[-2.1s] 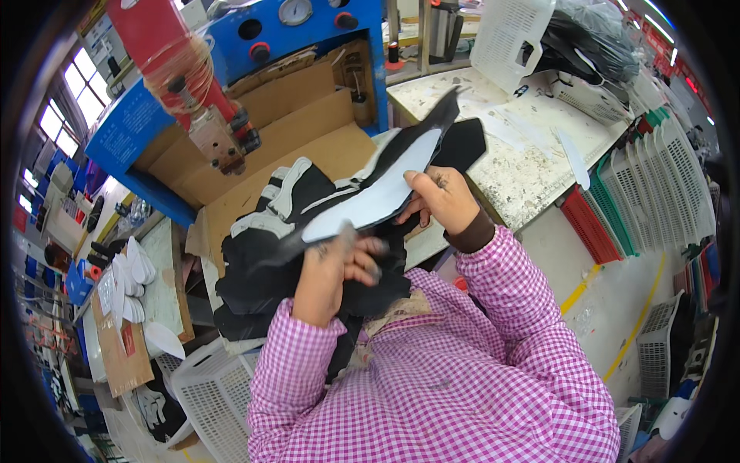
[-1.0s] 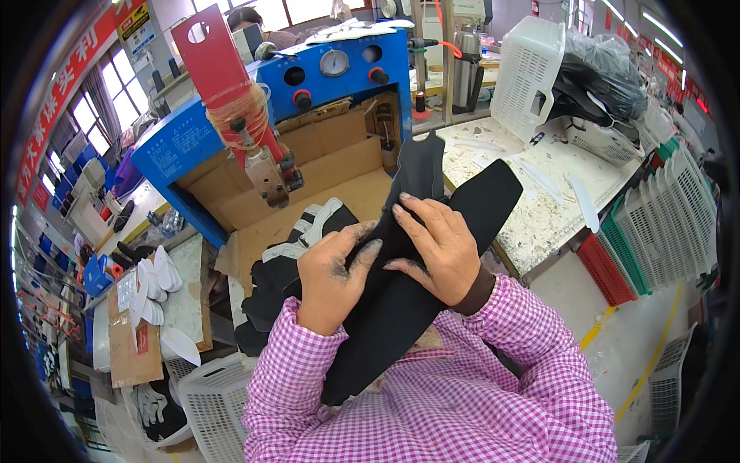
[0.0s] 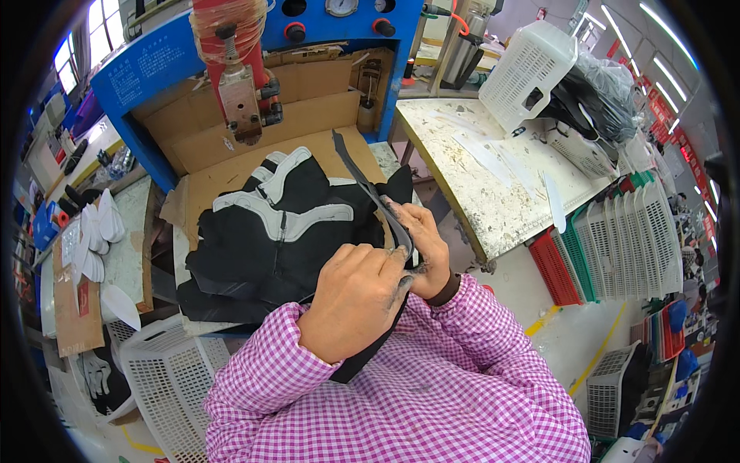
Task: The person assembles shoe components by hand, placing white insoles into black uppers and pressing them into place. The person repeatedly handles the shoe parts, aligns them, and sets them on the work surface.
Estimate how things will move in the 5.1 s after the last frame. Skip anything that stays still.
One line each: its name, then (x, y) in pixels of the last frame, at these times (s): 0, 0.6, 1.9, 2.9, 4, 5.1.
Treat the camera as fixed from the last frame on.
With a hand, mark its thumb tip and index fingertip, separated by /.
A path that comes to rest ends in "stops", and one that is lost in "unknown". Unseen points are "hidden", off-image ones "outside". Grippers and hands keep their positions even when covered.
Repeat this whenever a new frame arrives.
black shoe upper with white insert attached: (393, 237) (375, 265) (338, 292) (347, 214) (146, 406) (171, 348)
left hand: (400, 283)/(401, 252) (354, 270)/(339, 274) (378, 327)/(363, 315) (363, 267)/(355, 271) (146, 444)/(112, 457) (168, 349)/(173, 354)
right hand: (379, 273)/(392, 206) (389, 273)/(393, 223) (341, 307)/(338, 274) (338, 283)/(355, 207) (193, 356)/(175, 357) (321, 264)/(298, 254)

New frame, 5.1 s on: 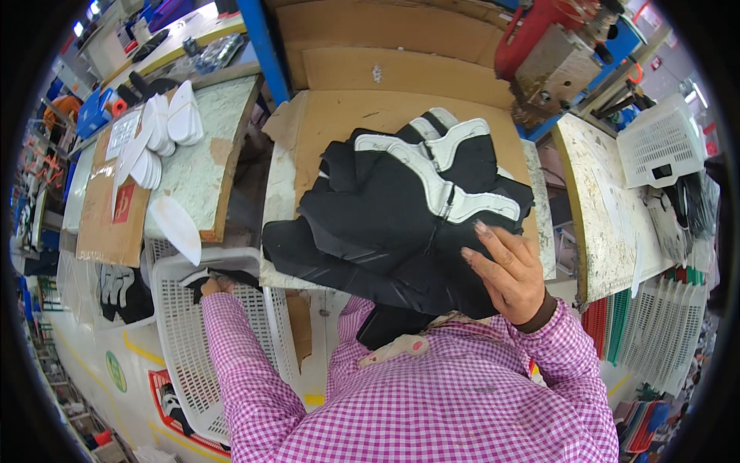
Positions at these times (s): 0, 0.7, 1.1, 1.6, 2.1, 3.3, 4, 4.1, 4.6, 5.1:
small squeeze bottle with long nozzle: (527, 109) (527, 109) (518, 110) (551, 126) (544, 226) (502, 220) (525, 218) (524, 218) (510, 217) (495, 189)
left hand: (211, 271)/(214, 277) (197, 284)/(193, 282) (218, 277)/(209, 268) (360, 233)/(351, 195) (523, 245)/(546, 194) (477, 235)/(503, 192) (495, 222)/(515, 190) (493, 221)/(514, 188) (481, 230)/(502, 191) (482, 210)/(485, 162)
right hand: (486, 265)/(474, 249) (490, 178)/(507, 143) (523, 87)/(535, 85) (559, 113)/(560, 118) (591, 199)/(574, 198) (562, 201)/(546, 195) (554, 205)/(537, 204) (553, 206)/(537, 204) (551, 207)/(534, 202) (549, 193)/(546, 192)

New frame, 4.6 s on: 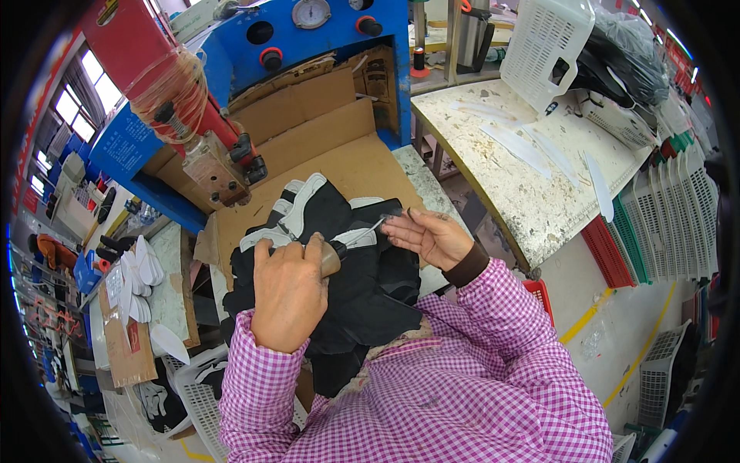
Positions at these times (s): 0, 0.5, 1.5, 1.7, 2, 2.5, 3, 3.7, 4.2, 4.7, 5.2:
small squeeze bottle with long nozzle: (328, 258) (319, 238) (357, 181) (351, 173) (358, 140) (381, 126) (380, 122) (373, 126) stops
black shoe upper with white trim: (345, 289) (345, 289) (345, 289) (345, 289) (345, 289) (345, 289) (345, 289) (345, 289) (345, 289) (306, 300) (293, 291)
left hand: (318, 278)/(316, 239) (327, 257)/(309, 218) (372, 195)/(353, 169) (362, 190)/(341, 164) (337, 185)/(300, 150) (301, 240)/(274, 207) (299, 264)/(276, 232) (271, 308)/(254, 293) (263, 271)/(242, 264) (260, 277)/(248, 281) (207, 291)/(208, 288)
right hand: (415, 208)/(398, 214) (413, 194)/(412, 194) (378, 128)/(379, 108) (361, 121)/(364, 110) (354, 102)/(358, 95) (372, 99)/(374, 95) (380, 87)/(371, 81) (409, 210)/(410, 199) (410, 207)/(416, 220) (399, 230)/(406, 241) (458, 234)/(445, 240)

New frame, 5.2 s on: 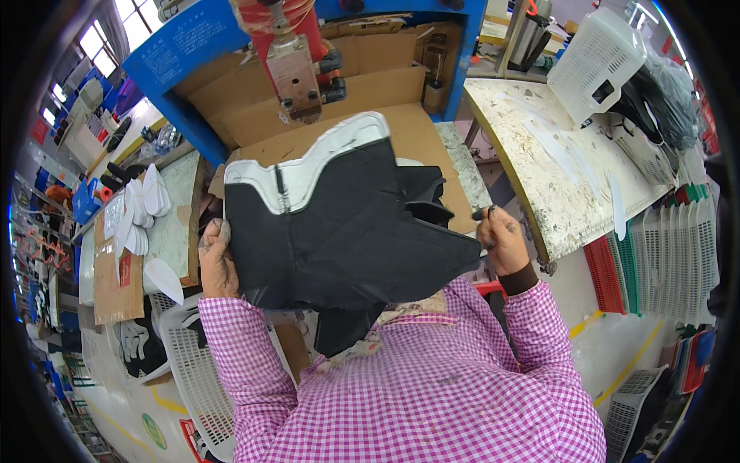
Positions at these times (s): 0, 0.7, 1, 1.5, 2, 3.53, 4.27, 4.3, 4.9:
black shoe upper with white trim: (330, 231) (316, 225) (327, 229) (371, 198) (318, 196) (324, 159) (362, 173) (353, 173) (356, 158)
left hand: (223, 223)/(225, 220) (223, 233)/(220, 236) (232, 236)/(226, 249) (373, 352)/(379, 309) (266, 239)/(246, 219) (228, 177)/(224, 168) (262, 201)/(251, 214) (255, 200)/(246, 213) (252, 185)/(240, 199)
right hand: (494, 211)/(480, 215) (454, 194)/(410, 192) (435, 248)/(425, 223) (492, 207)/(478, 186) (441, 182)/(430, 172) (447, 145)/(442, 137) (475, 156)/(467, 149) (469, 156)/(461, 149) (479, 139)/(470, 131)

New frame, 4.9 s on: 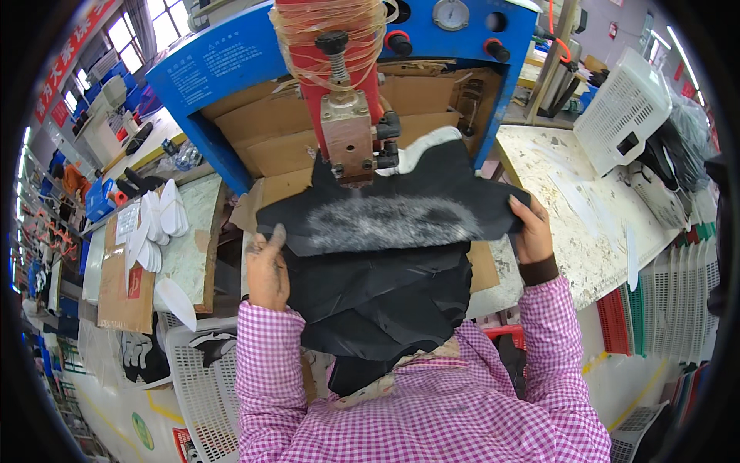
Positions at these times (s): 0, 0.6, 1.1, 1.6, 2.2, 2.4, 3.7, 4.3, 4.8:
black shoe upper with white trim: (387, 208) (366, 225) (369, 284) stops
white half-oval insert: (176, 302) (176, 302) (172, 299) (178, 299) (289, 308) (339, 316) (319, 327) (348, 369) (426, 273)
left hand: (279, 227)/(266, 239) (251, 251)/(238, 269) (200, 299)/(169, 299) (204, 312)/(168, 311) (270, 374)/(285, 349) (292, 386)/(323, 370) (287, 279)/(294, 260) (356, 324)/(358, 295) (317, 291)/(332, 288)
right hand: (511, 198)/(502, 188) (499, 230)/(492, 216) (499, 274)/(496, 251) (504, 260)/(503, 246) (400, 288)/(390, 247) (400, 273)/(399, 224) (409, 338)/(405, 334) (399, 337)/(399, 328) (467, 276)/(475, 270)

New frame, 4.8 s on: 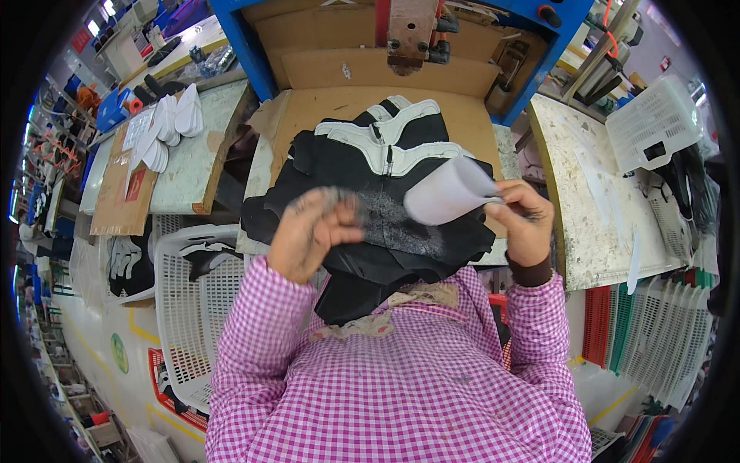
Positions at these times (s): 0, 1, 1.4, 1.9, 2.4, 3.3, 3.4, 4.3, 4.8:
black shoe upper with white trim: (384, 203) (370, 193) (354, 187) (346, 180) (342, 177) (359, 156) (361, 156) (356, 159) (366, 159)
white half-oval insert: (449, 192) (430, 207) (375, 205) (365, 199) (366, 201) hidden hidden (342, 194) (351, 197)
left hand: (330, 191)/(346, 193) (342, 215)/(345, 212) (331, 209)/(335, 196) (334, 205)/(339, 196) (336, 203)/(342, 203) (375, 206)/(372, 196) (375, 204)/(372, 194) (309, 175)/(302, 161) (321, 185)/(313, 165)
right hand: (486, 208)/(496, 204) (457, 220)/(464, 216) (430, 219)/(421, 205) (402, 224)/(402, 214) (401, 232)/(392, 219) (370, 225)/(367, 211) (372, 224)/(369, 212) (457, 215)/(451, 190) (459, 230)/(454, 220)

